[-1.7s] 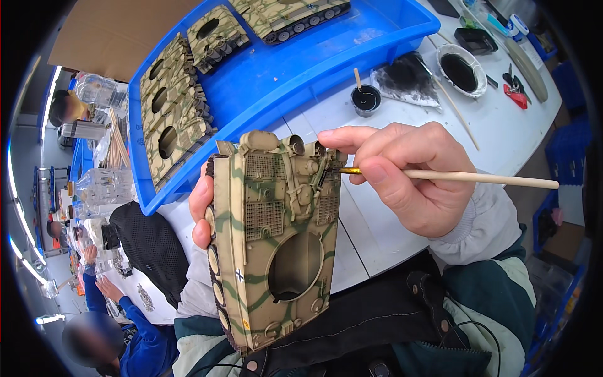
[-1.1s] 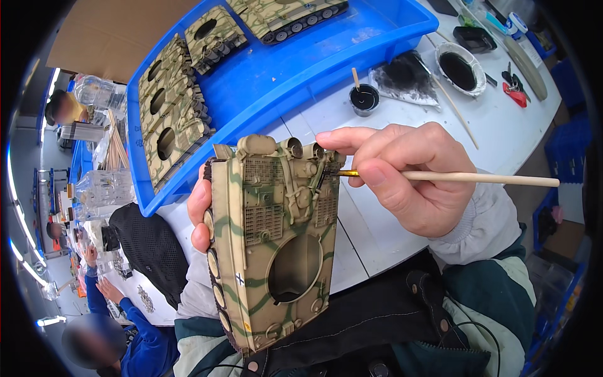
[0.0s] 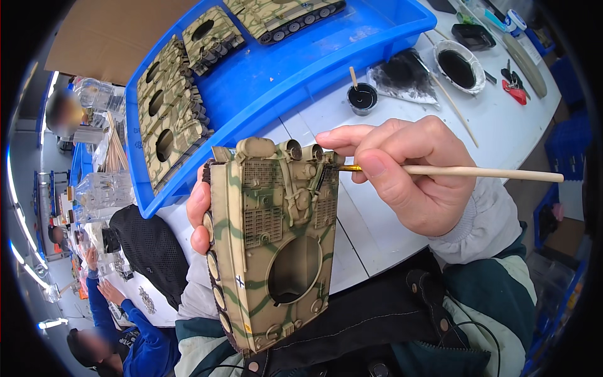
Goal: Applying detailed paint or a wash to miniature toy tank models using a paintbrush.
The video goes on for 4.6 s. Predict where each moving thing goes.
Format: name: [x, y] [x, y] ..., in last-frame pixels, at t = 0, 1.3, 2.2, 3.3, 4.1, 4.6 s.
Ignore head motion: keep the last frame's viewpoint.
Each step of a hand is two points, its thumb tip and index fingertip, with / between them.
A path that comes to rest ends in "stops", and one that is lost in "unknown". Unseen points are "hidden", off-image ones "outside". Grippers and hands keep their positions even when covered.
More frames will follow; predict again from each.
wooden-handled paintbrush: [449, 171] [450, 201] [451, 203] [453, 198] [443, 75] [426, 56]
left hand: [188, 205]/[225, 167] [171, 227]/[214, 175] [165, 232]/[205, 169] [166, 225]/[207, 151] unknown
right hand: [377, 162]/[381, 157] [365, 186]/[383, 184] [376, 184]/[376, 184] [361, 178]/[383, 186] [404, 64]/[405, 83] [375, 62]/[391, 79]

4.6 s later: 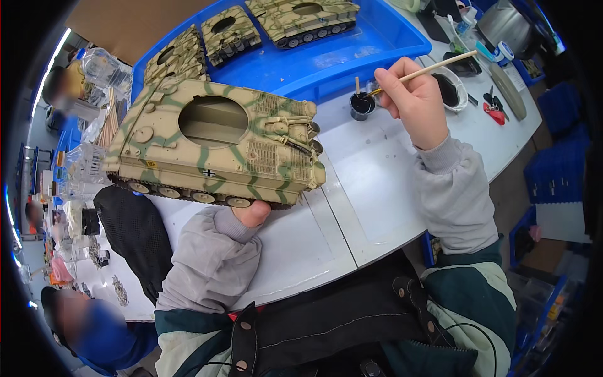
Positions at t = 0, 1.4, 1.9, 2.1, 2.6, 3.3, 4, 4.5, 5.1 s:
camouflage model tank hull: hidden hidden [250, 124] [242, 127] [236, 133] [237, 135] [234, 135] stops
wooden-handled paintbrush: [419, 73] [406, 68] [408, 118] [401, 147] [409, 171] [410, 178] [412, 175] stops
right hand: [378, 73]/[388, 89] [368, 84]/[381, 97] [373, 106]/[372, 121] [353, 144]/[357, 154] [345, 170]/[350, 170] [336, 174]/[348, 177] [343, 173]/[349, 166] [342, 173]/[351, 171] [343, 173]/[352, 174]

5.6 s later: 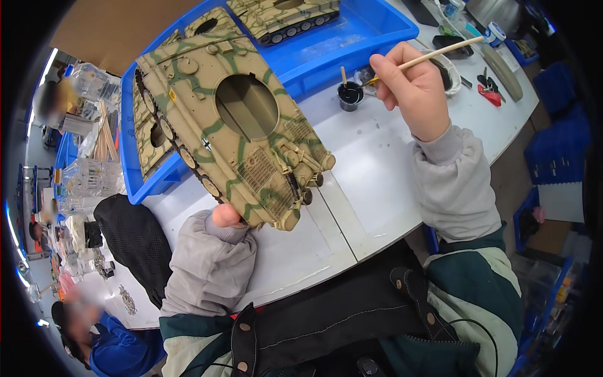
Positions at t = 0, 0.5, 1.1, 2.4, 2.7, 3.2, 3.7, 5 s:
wooden-handled paintbrush: [421, 58] [401, 60] [398, 62] [373, 144] [375, 151] stops
left hand: [197, 203]/[245, 151] [176, 193]/[208, 140] [180, 187]/[222, 136] [179, 177]/[250, 123] [179, 181]/[239, 132] [182, 180]/[235, 133] stops
right hand: [379, 59]/[387, 77] [359, 75]/[372, 88] [358, 77]/[372, 89] [308, 151]/[318, 153] [305, 158]/[318, 161] [304, 163]/[320, 165] [311, 162]/[317, 155] [311, 161]/[317, 160]

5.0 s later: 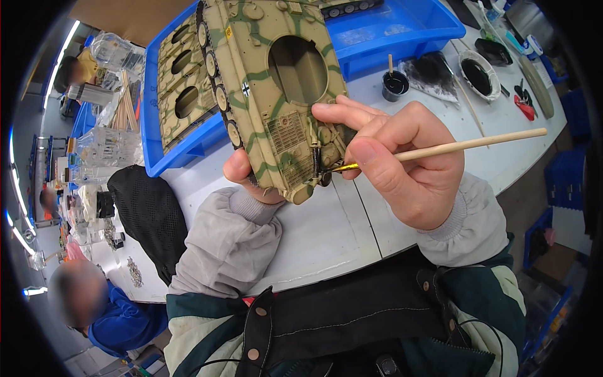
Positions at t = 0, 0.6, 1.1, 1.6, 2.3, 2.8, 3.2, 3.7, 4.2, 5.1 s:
camouflage model tank hull: [274, 94] [275, 95] [279, 111] [296, 198] [302, 187] [305, 187] [310, 188] [318, 199] stops
wooden-handled paintbrush: [436, 150] [437, 146] [476, 71] [473, 55] [444, 54] [441, 54] [473, 76] [477, 128] [477, 140] [478, 142]
left hand: [209, 154]/[276, 109] [211, 151]/[275, 107] [286, 188]/[323, 131] [238, 141]/[258, 103] [215, 156]/[238, 107] [219, 154]/[244, 102] [229, 156]/[248, 103] [279, 191]/[258, 150] [294, 205]/[250, 176] [285, 209]/[249, 172]
right hand: [365, 149]/[371, 149] [369, 144]/[375, 148] [450, 52]/[446, 69] [439, 44]/[442, 62] [403, 62]/[415, 77] [401, 64]/[415, 79] [425, 60]/[430, 76] [422, 118]/[428, 127] [416, 133]/[423, 131] [411, 126]/[418, 124]

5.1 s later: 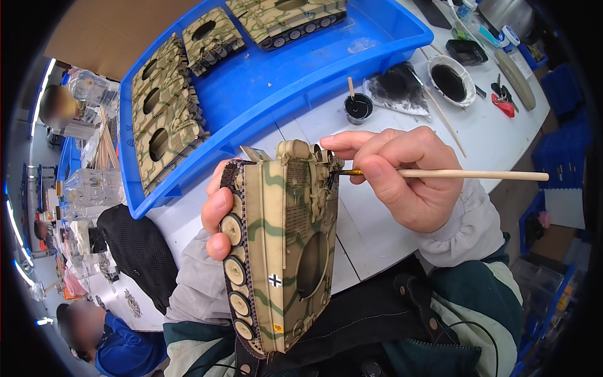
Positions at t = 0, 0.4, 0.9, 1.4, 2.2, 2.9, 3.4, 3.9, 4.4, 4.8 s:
left hand: [251, 254]/[210, 231] [250, 251]/[211, 231] [208, 238]/[200, 187] [187, 244]/[219, 164] [192, 248]/[217, 168] [185, 239]/[208, 166] [210, 237]/[216, 171] [280, 269]/[225, 284] unknown
right hand: [364, 166]/[372, 162] [365, 165]/[373, 161] [364, 186]/[380, 178] [362, 187]/[377, 185] [360, 194]/[375, 189] [364, 190]/[380, 188] [380, 170]/[384, 163] [371, 176]/[379, 172] [373, 167]/[376, 160] [365, 168]/[376, 166]

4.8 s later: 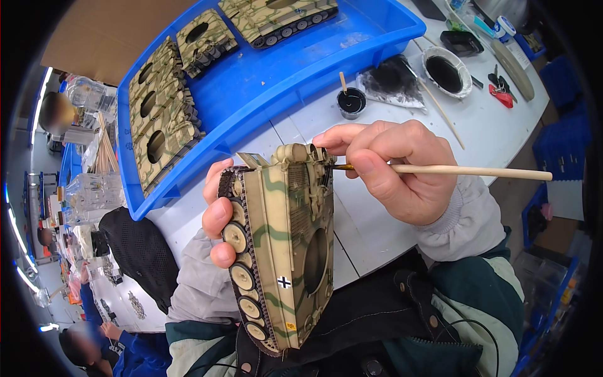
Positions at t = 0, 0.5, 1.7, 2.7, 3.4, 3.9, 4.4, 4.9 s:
wooden-handled paintbrush: [440, 170] [441, 172] [442, 172] [434, 134] [437, 167] stops
right hand: [354, 162]/[366, 160] [363, 158]/[364, 154] [353, 159]/[369, 163] [399, 122]/[390, 128] [361, 164]/[374, 156] [365, 159]/[377, 154] [361, 161]/[373, 156] [360, 166]/[372, 158]

